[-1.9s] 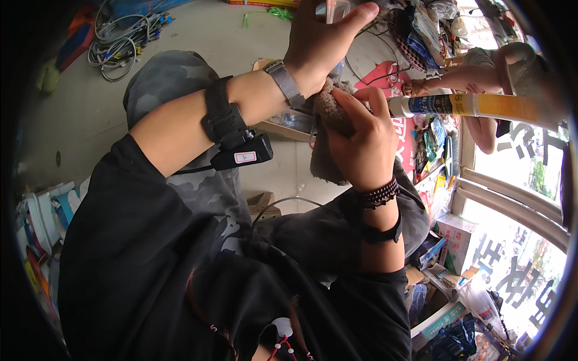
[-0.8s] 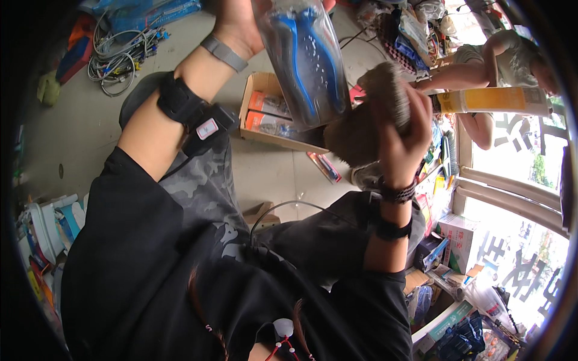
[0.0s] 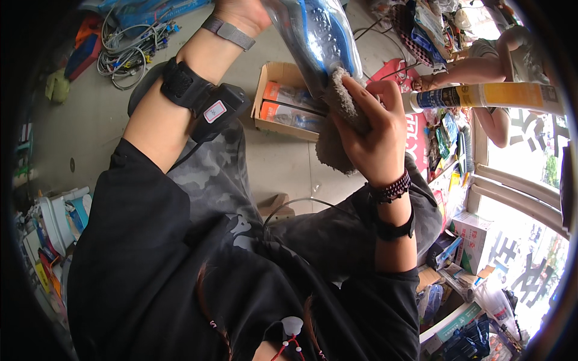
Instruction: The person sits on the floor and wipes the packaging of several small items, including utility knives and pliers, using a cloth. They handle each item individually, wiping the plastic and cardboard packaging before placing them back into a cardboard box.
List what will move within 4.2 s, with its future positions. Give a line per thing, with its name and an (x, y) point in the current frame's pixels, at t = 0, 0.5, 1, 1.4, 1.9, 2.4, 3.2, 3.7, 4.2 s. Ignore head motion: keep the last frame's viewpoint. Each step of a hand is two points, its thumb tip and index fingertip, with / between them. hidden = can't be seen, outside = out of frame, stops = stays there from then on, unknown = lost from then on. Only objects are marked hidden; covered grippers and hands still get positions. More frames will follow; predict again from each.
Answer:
packaged blue-handled pliers: (309, 27) (316, 29) (294, 9) (315, 31) (287, 10) (297, 7) (336, 69) (334, 112) (332, 107)
gray-brown fuzzy cloth: (343, 119) (341, 124) (368, 113) (334, 104) (337, 115) (344, 106) (402, 93) (399, 109) (397, 108)
right hand: (338, 113)/(345, 77) (340, 113)/(344, 88) (369, 107)/(374, 74) (339, 110)/(332, 81) (339, 118)/(335, 94) (345, 118)/(346, 83) (397, 100)/(417, 70) (395, 115)/(400, 84) (405, 98)/(411, 81)

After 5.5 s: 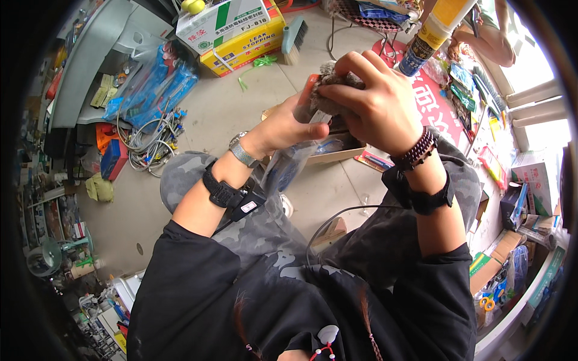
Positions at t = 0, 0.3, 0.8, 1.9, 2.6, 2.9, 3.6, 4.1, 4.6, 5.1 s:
packaged blue-handled pliers: (294, 149) (296, 152) (301, 152) (280, 96) (249, 105) (274, 117) (266, 111) (272, 117) (208, 106) (245, 105)
gray-brown fuzzy cloth: (336, 93) (326, 99) (322, 95) (331, 144) (328, 123) (321, 127) (358, 130) (330, 146) (319, 164) (329, 119)
left hand: (331, 133)/(338, 99) (334, 149)/(337, 100) (286, 71)/(337, 84) (213, 60)/(292, 64) (177, 63)/(257, 47) (196, 66)/(297, 58) (186, 66)/(277, 54) (194, 68)/(288, 63) (127, 94)/(195, 47) (157, 82)/(239, 43)
right hand: (338, 107)/(328, 95) (341, 115)/(331, 109) (331, 112)/(324, 106) (303, 174)/(306, 167) (324, 127)/(308, 110) (317, 124)/(298, 101) (358, 123)/(329, 102) (321, 133)/(293, 105) (320, 171)/(290, 154) (329, 116)/(310, 89)

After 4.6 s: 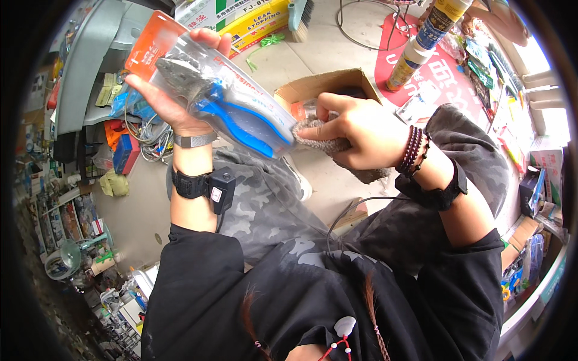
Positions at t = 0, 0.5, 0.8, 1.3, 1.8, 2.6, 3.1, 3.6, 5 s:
packaged blue-handled pliers: (208, 90) (249, 84) (282, 83) (283, 85) (291, 79) (297, 76) (275, 78) (270, 77) (233, 68)
gray-brown fuzzy cloth: (336, 144) (346, 94) (312, 105) (359, 84) (309, 101) (325, 121) (327, 145) (309, 122) (337, 106)
left hand: (119, 91)/(185, 30) (150, 72)/(235, 19) (203, 51)/(291, 34) (185, 51)/(278, 21) (240, 44)/(279, 38) (226, 59)/(283, 29) (193, 59)/(253, 30) (175, 57)/(237, 24) (156, 59)/(185, 29)
right hand: (338, 152)/(304, 135) (345, 90)/(321, 61) (317, 121)/(292, 94) (354, 73)/(340, 52) (319, 122)/(293, 98) (320, 123)/(298, 94) (344, 148)/(324, 142) (310, 131)/(288, 116) (331, 87)/(331, 41)

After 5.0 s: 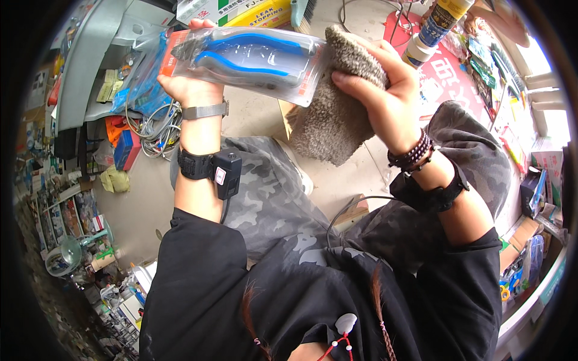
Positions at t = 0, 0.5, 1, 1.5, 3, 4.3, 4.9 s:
packaged blue-handled pliers: (237, 61) (226, 58) (216, 57) (226, 53) (290, 80) (313, 104) (310, 102)
gray-brown fuzzy cloth: (341, 99) (333, 116) (341, 101) (327, 109) (351, 91) (367, 96) (344, 81)
left hand: (159, 52)/(189, 23) (146, 57)/(178, 21) (134, 57)/(178, 11) (125, 57)/outside (206, 34)/(285, 12) (253, 36)/(327, 39) (252, 38)/(319, 44)
right hand: (335, 80)/(335, 35) (327, 117)/(307, 82) (341, 103)/(316, 67) (334, 115)/(304, 86) (344, 81)/(327, 37) (355, 80)/(338, 55) (351, 90)/(349, 83)

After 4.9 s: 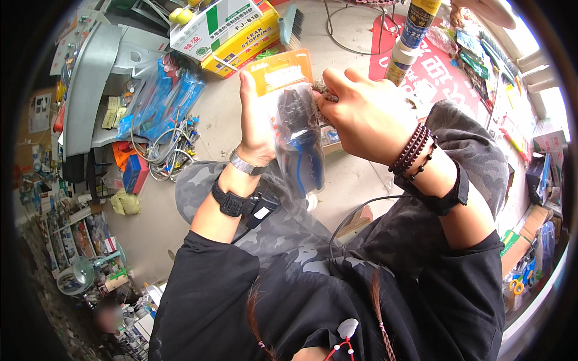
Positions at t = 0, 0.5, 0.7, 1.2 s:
packaged blue-handled pliers: (294, 125) (297, 133) (289, 134) (289, 146)
gray-brown fuzzy cloth: (323, 101) (333, 65) (334, 103) (346, 65)
left hand: (233, 72)/(298, 66) (242, 64)/(315, 72) (230, 69)/(294, 66) (231, 77)/(315, 86)
right hand: (331, 109)/(330, 102) (354, 81)/(324, 66) (334, 105)/(324, 96) (356, 80)/(333, 68)

